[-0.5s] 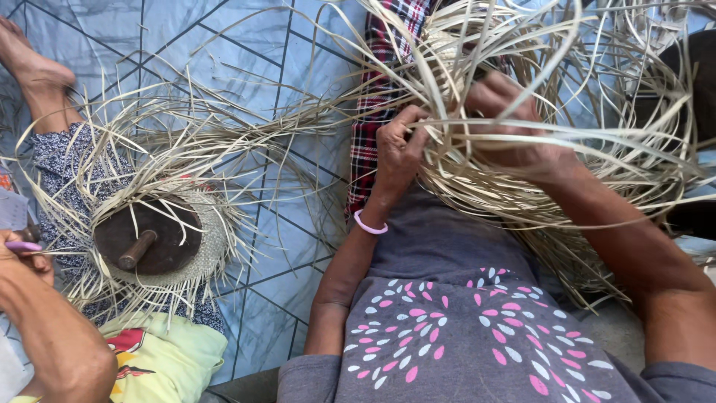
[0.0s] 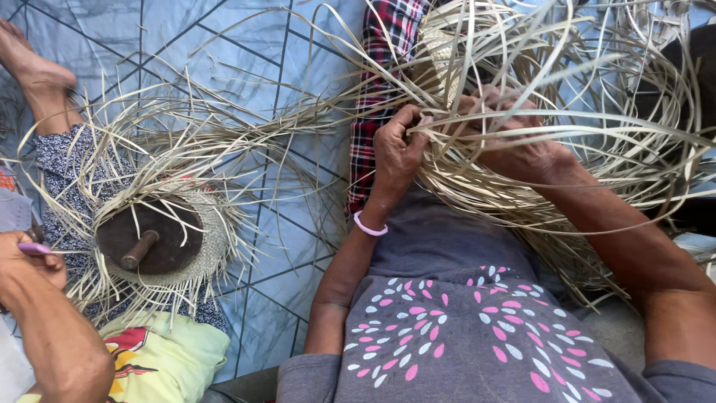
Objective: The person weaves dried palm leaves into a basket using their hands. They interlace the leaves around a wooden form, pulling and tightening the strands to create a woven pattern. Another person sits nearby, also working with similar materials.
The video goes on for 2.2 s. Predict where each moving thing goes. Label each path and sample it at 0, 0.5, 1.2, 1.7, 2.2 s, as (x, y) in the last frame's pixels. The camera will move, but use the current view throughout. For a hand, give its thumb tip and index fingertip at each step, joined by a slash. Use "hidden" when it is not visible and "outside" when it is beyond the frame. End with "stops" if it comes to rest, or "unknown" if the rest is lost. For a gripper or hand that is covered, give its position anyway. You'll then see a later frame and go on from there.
right hand: (450, 126)/(455, 127) (420, 98)/(431, 100) (460, 119)/(443, 128) (441, 96)/(441, 79) (428, 103)/(445, 107)

